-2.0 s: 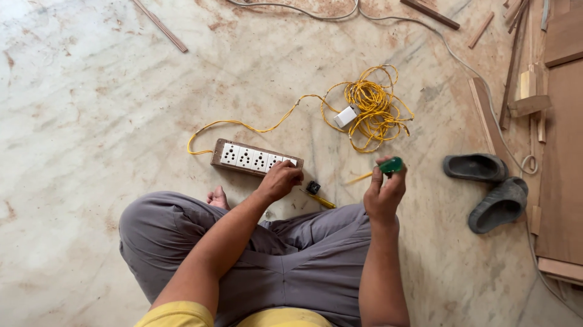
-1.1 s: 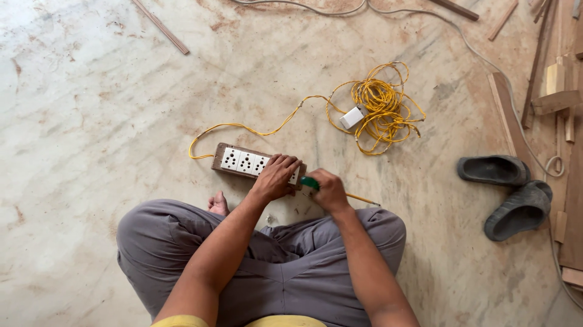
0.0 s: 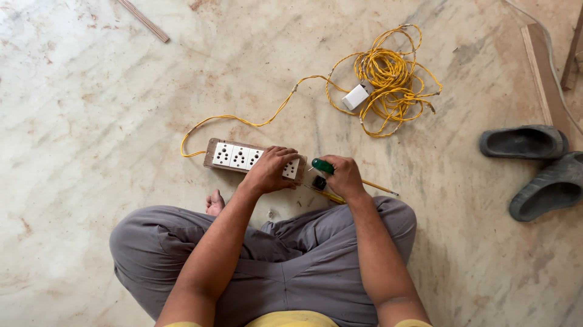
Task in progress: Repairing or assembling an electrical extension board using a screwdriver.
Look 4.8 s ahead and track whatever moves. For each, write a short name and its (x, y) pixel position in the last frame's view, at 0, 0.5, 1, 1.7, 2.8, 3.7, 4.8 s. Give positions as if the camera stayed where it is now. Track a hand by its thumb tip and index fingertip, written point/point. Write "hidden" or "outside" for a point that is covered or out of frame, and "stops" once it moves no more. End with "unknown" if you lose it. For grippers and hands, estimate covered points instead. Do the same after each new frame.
long screwdriver with green handle and yellow shaft: (351, 177) (341, 184) (336, 186) (342, 191) (358, 211) (320, 204) (303, 213)
left hand: (293, 189)/(300, 155) (291, 185)/(302, 155) (294, 182)/(302, 157) (298, 187)/(304, 158) (309, 192)/(307, 183) (304, 186)/(310, 180) (299, 185)/(307, 153)
right hand: (319, 167)/(318, 160) (312, 179)/(306, 175) (304, 179)/(305, 180) (301, 182)/(315, 177) (416, 237)/(408, 208) (341, 200)/(354, 188) (320, 210)/(329, 195)

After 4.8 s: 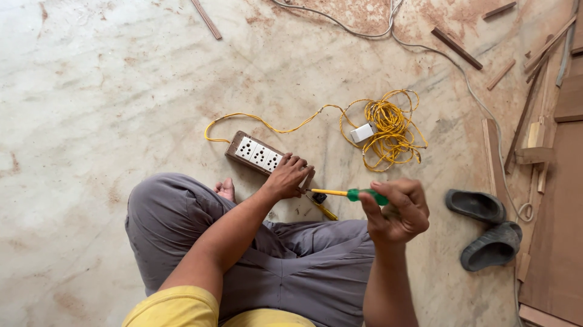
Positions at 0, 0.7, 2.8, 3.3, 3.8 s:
long screwdriver with green handle and yellow shaft: (349, 194) (349, 196) (367, 164) (362, 153) (347, 179)
wooden extension board with white sockets: (270, 161) (267, 154) hidden hidden (275, 180)
left hand: (299, 196)/(312, 168) (306, 192)/(306, 186) unknown
right hand: (367, 191)/(374, 182) (356, 195)/(383, 192) (352, 155)/(366, 150) (357, 148)/(363, 127) (345, 170)/(355, 157)

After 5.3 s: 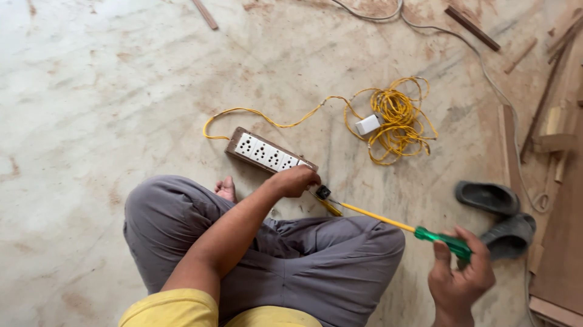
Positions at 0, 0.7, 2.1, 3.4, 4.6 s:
long screwdriver with green handle and yellow shaft: (403, 227) (367, 204) (349, 197) (348, 179) (346, 186)
wooden extension board with white sockets: (271, 157) (274, 158) (270, 165) (278, 178) (279, 161)
left hand: (301, 188)/(315, 187) (307, 189)/(309, 187) (315, 201)/(319, 193) (339, 192)/(334, 190) (331, 201)/(337, 184)
right hand: (439, 237)/(460, 232) (392, 210)/(409, 199) (365, 182)/(375, 167) (337, 185)/(342, 176) (335, 188)/(341, 181)

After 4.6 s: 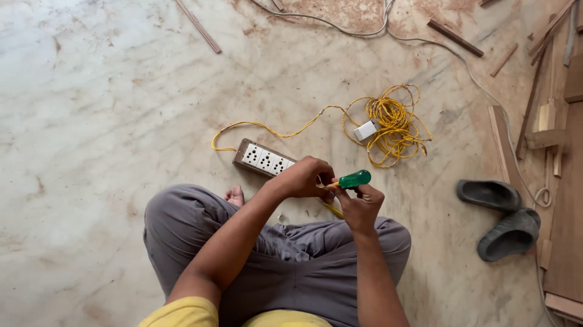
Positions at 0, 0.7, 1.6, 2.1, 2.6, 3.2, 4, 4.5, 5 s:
long screwdriver with green handle and yellow shaft: (343, 183) (349, 188) (346, 186) (341, 195) (346, 194) (348, 192) (354, 193) (349, 201) (341, 199)
left hand: (328, 200)/(333, 183) (328, 191)/(333, 186) (332, 197)/(335, 190) (303, 185)/(313, 174) (310, 196)/(313, 194) (309, 196)/(312, 195) (310, 199)/(313, 196) (312, 198)/(313, 196) (314, 196)/(315, 195)
right hand: (331, 186)/(336, 179) (331, 187)/(339, 183) (337, 194)/(352, 185) (372, 208)/(369, 187) (365, 209)/(365, 186) (373, 206)/(361, 193) (376, 202)/(373, 192) (366, 213)/(364, 204) (341, 198)/(358, 200)

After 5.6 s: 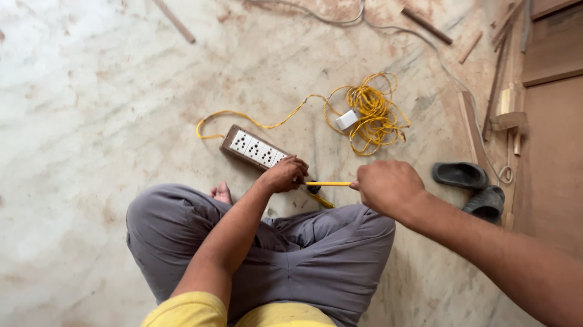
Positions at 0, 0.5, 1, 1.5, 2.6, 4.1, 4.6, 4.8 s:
long screwdriver with green handle and yellow shaft: (350, 183) (383, 188) (372, 186) (366, 181) (362, 182) (355, 177) stops
wooden extension board with white sockets: (263, 154) (272, 152) (271, 152) (269, 148) (273, 146) (267, 145) stops
left hand: (297, 188)/(300, 186) (263, 141)/(266, 114) (270, 168)/(251, 124) (290, 169)/(293, 147) (290, 158)/(291, 154) (247, 128)/(246, 124) (240, 120)/(246, 120) (242, 124)/(246, 115)
right hand: (352, 186)/(372, 189) (399, 213)/(396, 219) (374, 216)/(373, 219) (370, 214)/(370, 216) (365, 212)/(369, 215) (359, 205)/(365, 210) stops

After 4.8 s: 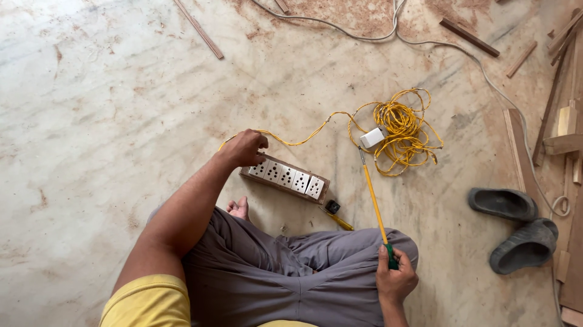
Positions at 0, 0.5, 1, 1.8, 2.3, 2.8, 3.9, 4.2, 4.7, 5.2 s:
long screwdriver with green handle and yellow shaft: (377, 211) (378, 211) (373, 210) (324, 195) (311, 178) (298, 178) (290, 177) (288, 179) (291, 172) (298, 174)
wooden extension board with white sockets: (285, 176) (284, 178) (281, 177) (279, 182) (275, 182) (281, 186) (275, 190) (273, 188) (271, 195) (272, 198)
left hand: (261, 158)/(265, 149) (263, 159)/(257, 153) (264, 157)/(257, 151) (257, 157)/(258, 156) (255, 163)/(259, 156) (260, 161)/(263, 155) (269, 179)/(267, 170) (267, 169)/(273, 168) (275, 176)/(276, 167) (282, 174)/(282, 166)
right hand: (383, 246)/(391, 250) (384, 245)/(392, 250) (379, 243)/(388, 247) (350, 206)/(362, 202) (333, 183)/(359, 171) (319, 182)/(335, 167) (299, 156)/(301, 136) (315, 163)/(302, 146) (317, 165)/(317, 137) (317, 166)/(324, 135)

